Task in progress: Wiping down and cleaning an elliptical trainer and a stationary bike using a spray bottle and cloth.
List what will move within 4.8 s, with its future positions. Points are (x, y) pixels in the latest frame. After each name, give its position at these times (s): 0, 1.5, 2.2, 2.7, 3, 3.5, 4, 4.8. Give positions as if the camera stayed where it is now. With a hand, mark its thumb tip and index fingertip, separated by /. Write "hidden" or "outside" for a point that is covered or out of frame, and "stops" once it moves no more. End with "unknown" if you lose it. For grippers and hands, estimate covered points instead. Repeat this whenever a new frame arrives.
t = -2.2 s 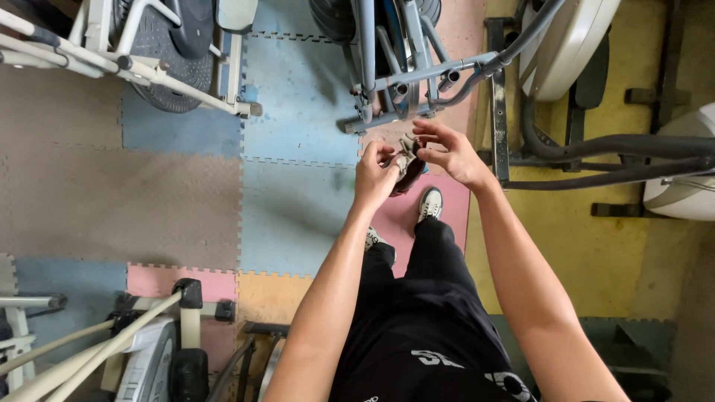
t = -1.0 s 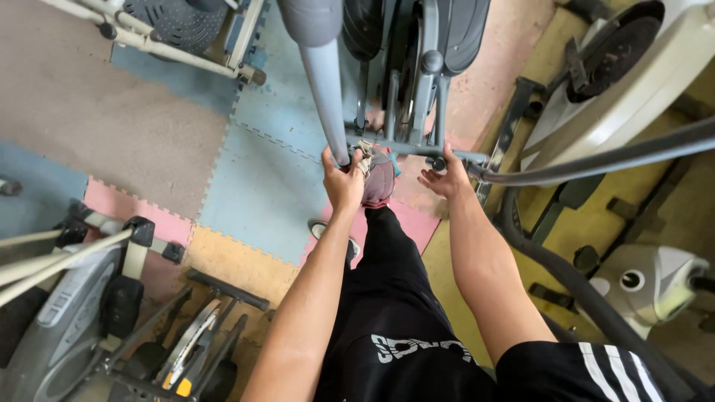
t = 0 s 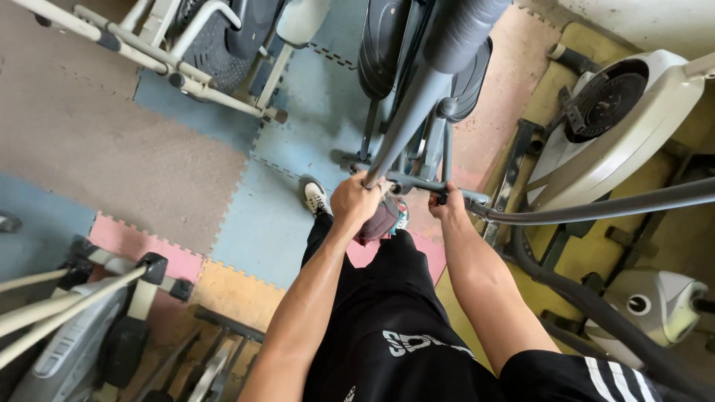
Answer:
maroon and beige cleaning cloth: (380, 218) (340, 208) (366, 192) (389, 147) (377, 162) (392, 172) (364, 216) (357, 189)
gray elliptical trainer with blue-striped flywheel: (422, 112) (358, 172) stops
left hand: (387, 180)/(379, 180) (335, 205)/(323, 205) (342, 194)/(367, 165) (357, 187)/(373, 158) (356, 183)/(372, 156) (345, 174)/(374, 158) (347, 175)/(370, 159) (356, 180)/(360, 168)
right hand: (450, 181)/(439, 183) (341, 217)/(329, 189) (354, 200)/(375, 180) (385, 146)/(391, 134) (369, 168)/(372, 168) (387, 170)/(389, 181) (373, 214)/(373, 211) (359, 181)/(353, 173)

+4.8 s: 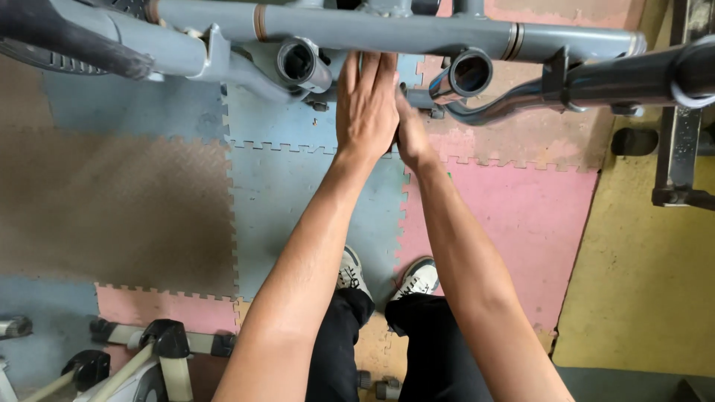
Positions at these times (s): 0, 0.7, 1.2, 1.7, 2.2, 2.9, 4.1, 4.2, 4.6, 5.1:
maroon and beige cleaning cloth: (400, 112) (395, 123) (441, 134) (503, 148) (501, 91) hidden (609, 120) outside outside hidden
left hand: (391, 80)/(389, 38) (392, 124)/(380, 92) (372, 144)/(383, 95) (458, 167)/(456, 120) (534, 106)/(526, 72) (521, 111)/(518, 86) (545, 170)/(547, 95) (568, 165)/(583, 85) unknown
right hand: (399, 90)/(380, 86) (400, 87)/(379, 80) (396, 82)/(382, 70) (545, 146)/(527, 117) (498, 102)/(496, 85) (452, 93)/(454, 77) (617, 126)/(603, 116) outside outside unknown

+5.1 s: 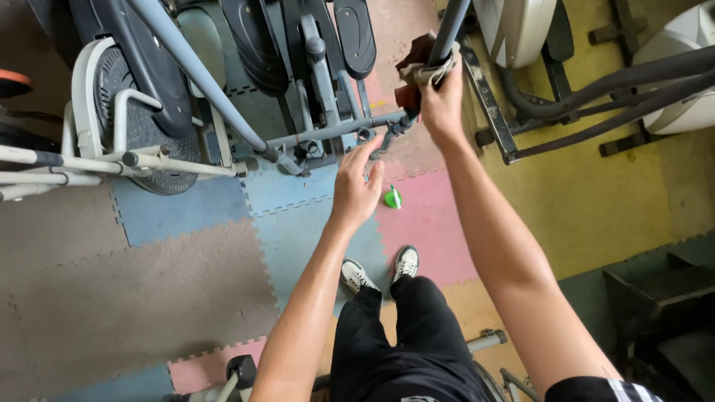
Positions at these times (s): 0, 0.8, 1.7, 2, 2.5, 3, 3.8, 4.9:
maroon and beige cleaning cloth: (422, 69) (420, 106) (425, 77) outside (447, 64) outside outside (439, 197)
left hand: (379, 166)/(380, 139) (423, 79)/(417, 51) (413, 69)/(413, 42) (419, 47)/(420, 8) (438, 2)/outside outside (475, 25)/(453, 11) (436, 233)/(420, 227)
right hand: (415, 73)/(426, 43) (404, 107)/(401, 104) (421, 78)/(423, 59) outside (432, 73)/(425, 41) outside outside (446, 200)/(441, 194)

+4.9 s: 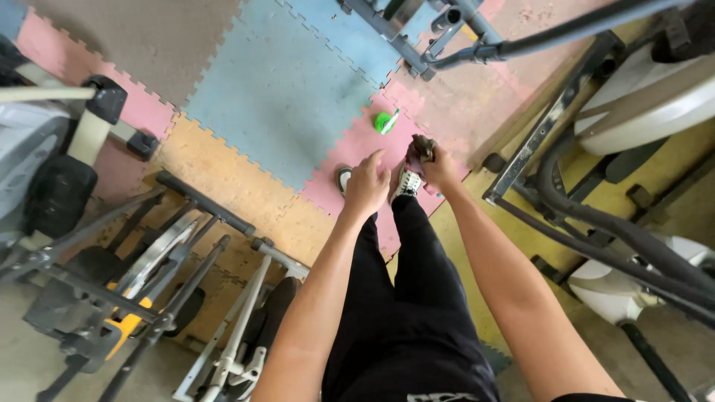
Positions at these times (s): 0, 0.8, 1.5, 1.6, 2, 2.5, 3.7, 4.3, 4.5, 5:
maroon and beige cleaning cloth: (420, 151) (387, 143) (401, 143) (405, 151) (443, 227) (614, 255) outside outside outside outside
green spray bottle with white nozzle: (385, 122) (381, 116) (386, 118) (389, 129) (405, 190) (539, 171) outside outside outside outside
left hand: (387, 169)/(382, 149) (378, 161)/(373, 149) (370, 160)/(362, 143) (372, 166)/(365, 145) (418, 203)/(391, 150) (539, 187)/(559, 114) outside outside outside outside
right hand: (422, 160)/(424, 151) (386, 135)/(385, 116) (410, 146)/(399, 130) (418, 156)/(404, 138) (444, 240)/(429, 213) (625, 257)/(628, 208) outside outside outside outside

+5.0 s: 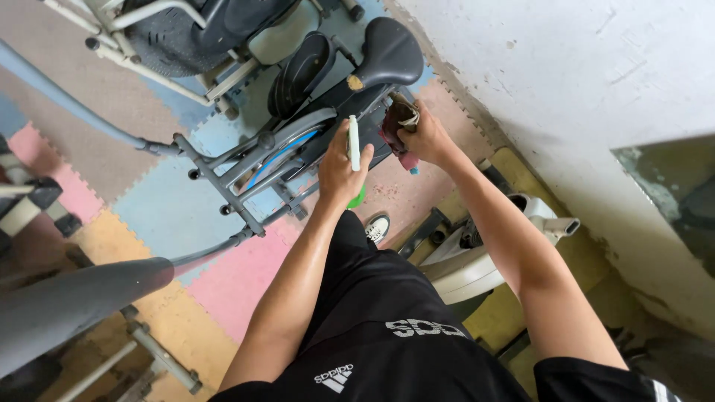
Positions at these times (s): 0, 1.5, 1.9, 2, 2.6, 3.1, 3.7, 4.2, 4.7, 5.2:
maroon and beige cleaning cloth: (400, 125) (310, 100) (313, 128) (306, 136) (263, 171) (255, 185) (275, 169) (296, 167) (292, 164) (289, 161)
green spray bottle with white nozzle: (354, 163) (351, 159) (356, 179) (350, 180) (330, 176) (323, 185) (317, 186) (329, 194) stops
left hand: (369, 145)/(346, 117) (345, 144)/(315, 147) (349, 164)/(325, 169) (343, 165)/(321, 172) (324, 168)/(306, 175) (322, 177)/(304, 184) (313, 181)/(298, 187) (324, 190)/(312, 197) stops
right hand: (401, 133)/(409, 108) (323, 96)/(323, 95) (317, 125)/(300, 120) (306, 135)/(294, 130) (275, 174)/(256, 164) (256, 193)/(248, 191) (281, 170)/(271, 164) (306, 177)/(295, 182) (291, 181)/(290, 177) (310, 172)/(300, 172)

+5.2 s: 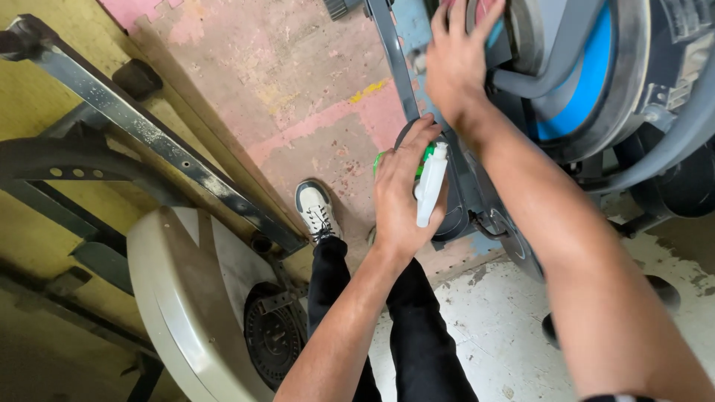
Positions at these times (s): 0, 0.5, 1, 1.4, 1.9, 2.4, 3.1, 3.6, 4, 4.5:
maroon and beige cleaning cloth: (480, 17) (445, 67) (484, 60) (481, 104) (491, 129) (512, 218) (521, 215) (500, 161) (555, 221) (528, 263)
green spray bottle with white nozzle: (427, 179) (424, 189) (466, 226) (460, 224) (464, 234) (502, 235) (479, 245) (491, 260) (488, 268) (495, 279)
left hand: (432, 178)/(435, 129) (431, 189)/(438, 139) (479, 215)/(483, 168) (475, 216)/(474, 164) (483, 233)/(478, 185) (518, 236)/(518, 187) (497, 248)/(492, 203) (503, 264)/(514, 224) (500, 272)/(514, 234) (505, 282)/(518, 251)
right hand: (432, 67)/(438, 36) (445, 118)/(444, 74) (452, 55)/(444, 2) (461, 155)/(471, 113) (490, 152)/(519, 112) (512, 235)/(535, 203) (521, 246)/(543, 212) (515, 185)/(525, 148) (528, 233)/(574, 226) (521, 280)/(557, 272)

